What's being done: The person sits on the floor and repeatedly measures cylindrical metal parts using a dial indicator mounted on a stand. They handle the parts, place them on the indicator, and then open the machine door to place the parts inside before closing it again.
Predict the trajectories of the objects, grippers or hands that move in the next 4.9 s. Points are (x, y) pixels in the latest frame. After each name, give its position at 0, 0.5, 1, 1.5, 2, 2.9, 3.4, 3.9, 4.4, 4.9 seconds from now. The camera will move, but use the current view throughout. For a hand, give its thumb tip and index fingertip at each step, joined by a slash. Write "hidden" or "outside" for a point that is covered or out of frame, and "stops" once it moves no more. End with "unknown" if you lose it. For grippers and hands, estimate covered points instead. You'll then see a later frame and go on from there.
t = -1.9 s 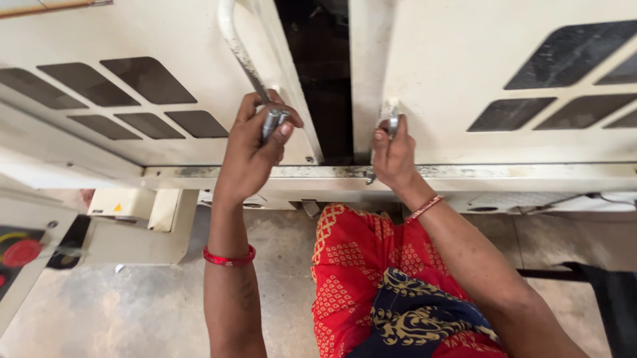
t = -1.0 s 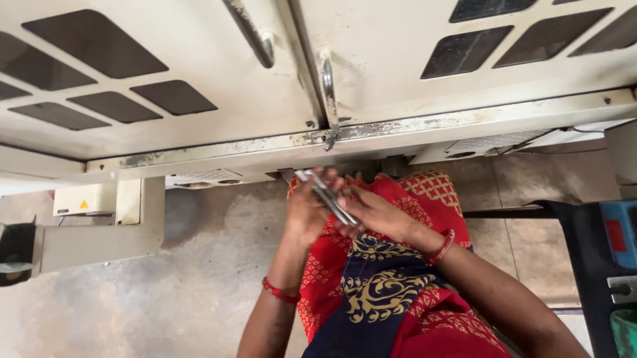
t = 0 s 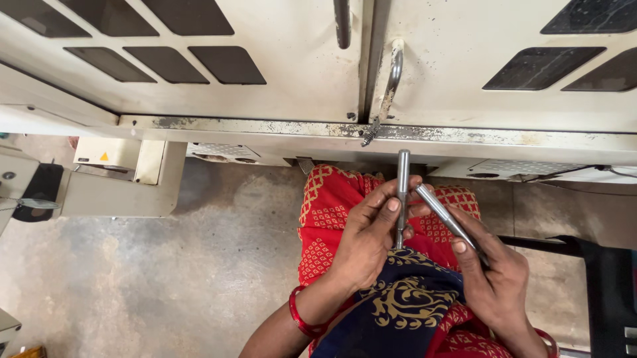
cylindrical steel pin: (402, 199) (403, 204) (403, 212) (420, 216) (413, 229) (449, 223) (423, 235) (446, 238) (424, 217) (418, 218)
cylindrical steel pin: (450, 223) (446, 226) (462, 215) (415, 230) (399, 233) (400, 229) (402, 231) (395, 229) (384, 243) (383, 246)
left hand: (395, 198)/(415, 179) (399, 204)/(418, 190) (398, 211)/(419, 193) (404, 220)/(424, 197) (395, 215)/(422, 213) (401, 223)/(414, 193) (399, 227)/(418, 201) (402, 233)/(409, 228) (396, 226)/(403, 226) (390, 218)/(399, 228)
right hand: (456, 243)/(459, 210) (454, 245)/(457, 214) (480, 241)/(466, 209) (426, 249)/(437, 230) (438, 218)/(432, 201) (450, 229)/(442, 208) (429, 242)/(431, 228) (471, 209)/(453, 188) (437, 221)/(446, 184) (434, 219)/(437, 188)

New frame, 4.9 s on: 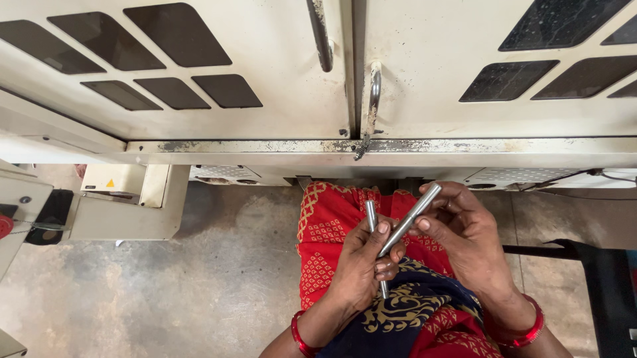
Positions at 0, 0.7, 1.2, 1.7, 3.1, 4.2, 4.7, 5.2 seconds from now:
cylindrical steel pin: (409, 221) (543, 210) outside outside outside outside outside outside
cylindrical steel pin: (377, 249) (361, 245) (333, 234) (317, 233) (316, 231) (319, 232) stops
left hand: (382, 222)/(392, 231) (358, 214)/(374, 221) (330, 204)/(344, 211) (312, 206)/(325, 211) (311, 205)/(324, 210) (314, 205)/(327, 209) stops
right hand: (424, 220)/(426, 191) (515, 226)/(522, 208) outside outside outside outside outside outside

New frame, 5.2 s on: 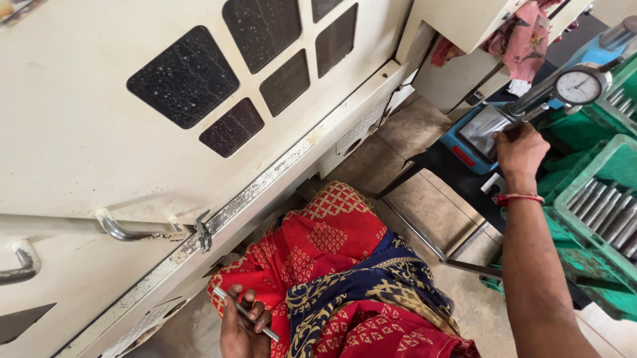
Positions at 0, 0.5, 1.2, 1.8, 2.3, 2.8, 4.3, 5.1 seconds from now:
cylindrical steel pin: (524, 119) (389, 174) (304, 262) (275, 277) (273, 279) (270, 283) stops
cylindrical steel pin: (246, 313) (282, 262) (347, 223) (509, 125) (509, 129) (515, 126) (522, 116) (469, 152)
left hand: (222, 298)/(238, 289) (266, 248)/(278, 236) (294, 246)/(308, 239) (261, 258)/(274, 255) (260, 263)/(271, 258) (257, 268)/(268, 263) stops
right hand: (495, 129)/(508, 127) (382, 188)/(390, 196) (350, 239)/(350, 232) (492, 134)/(504, 131) (482, 139)/(497, 138) (489, 135)/(505, 135) (493, 128)/(509, 125) (472, 161)/(479, 156)

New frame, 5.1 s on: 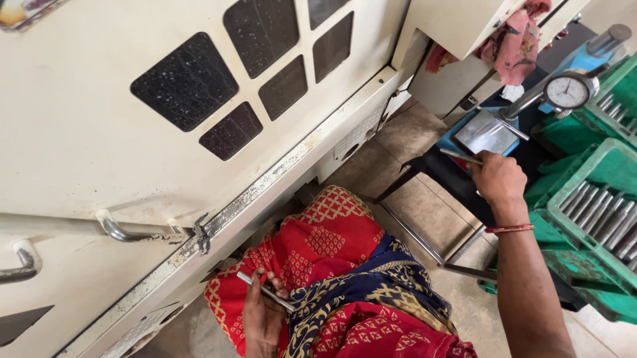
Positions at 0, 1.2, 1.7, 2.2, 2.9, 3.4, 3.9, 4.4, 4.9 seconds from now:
cylindrical steel pin: (267, 291) (246, 295) (249, 296) (254, 293) (255, 292) (261, 291) (261, 292) (265, 287) (278, 271)
cylindrical steel pin: (465, 157) (463, 156) (503, 136) (502, 137) (508, 131) (513, 126) (513, 124) (511, 124) (350, 213)
left hand: (253, 276)/(263, 271) (230, 282)/(240, 275) (236, 283)/(244, 276) (242, 279)/(250, 272) (244, 280)/(252, 271) (250, 278)/(256, 270) (250, 279)/(256, 271) (256, 276)/(262, 264) (265, 257)/(282, 246)
right hand: (468, 166)/(475, 161) (447, 161)/(452, 156) (482, 144)/(489, 143) (478, 145)/(489, 145) (483, 138)/(496, 141) (488, 133)/(498, 135) (488, 130)/(499, 133) (493, 127)/(503, 123) (344, 209)/(336, 204)

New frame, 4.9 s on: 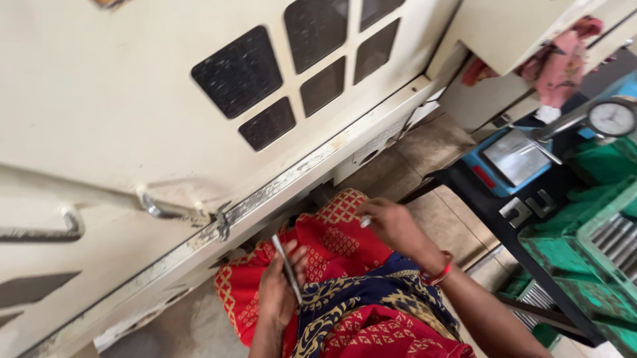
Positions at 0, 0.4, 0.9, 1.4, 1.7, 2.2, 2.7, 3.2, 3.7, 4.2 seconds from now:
cylindrical steel pin: (289, 270) (304, 259) (316, 250) (288, 264) (289, 270) (291, 270) (300, 268) (284, 275) (299, 271) (293, 266)
cylindrical steel pin: (367, 221) (315, 263) (327, 257) (335, 255) (341, 257) (338, 256) (343, 240) (338, 258) (327, 250) (311, 241)
left hand: (277, 254)/(294, 245) (297, 245)/(309, 234) (317, 242)/(323, 227) (270, 257)/(290, 227) (269, 263)/(296, 231) (273, 269)/(302, 242) (273, 265)/(305, 231) (261, 266)/(299, 232) (279, 271)/(313, 242) (283, 258)/(292, 230)
right hand: (361, 215)/(354, 210) (326, 245)/(316, 226) (330, 265)/(327, 227) (343, 268)/(327, 238) (355, 269)/(344, 233) (353, 265)/(344, 245) (357, 253)/(346, 230) (355, 267)/(344, 247) (341, 261)/(333, 242) (325, 255)/(315, 229)

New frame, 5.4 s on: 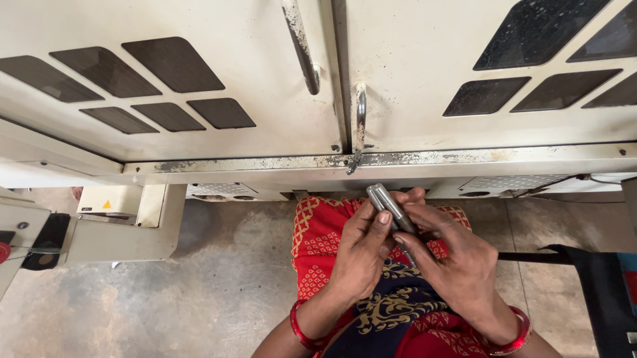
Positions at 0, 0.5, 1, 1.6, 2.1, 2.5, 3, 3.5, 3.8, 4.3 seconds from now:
cylindrical steel pin: (384, 213) (382, 213) (379, 217) (361, 224) (384, 222) (473, 249) (577, 309) (470, 248) (467, 258) (523, 303)
cylindrical steel pin: (398, 217) (396, 216) (411, 215) (418, 224) (399, 227) (484, 254) (590, 314) (482, 252) (479, 263) (533, 307)
left hand: (385, 212)/(403, 197) (382, 215)/(405, 203) (404, 220)/(404, 220) (362, 201)/(374, 186) (389, 220)/(405, 211) (402, 230)/(414, 214) (383, 217)/(397, 217) (472, 253)/(484, 236) (465, 258)/(484, 239) (373, 249)/(379, 223)
right hand: (401, 238)/(416, 208) (402, 243)/(425, 224) (431, 235)/(443, 219) (431, 226)/(431, 213) (394, 251)/(407, 225) (475, 267)/(469, 275) (582, 300)/(566, 297) (463, 257)/(467, 242) (458, 252)/(460, 236) (545, 327)/(541, 317)

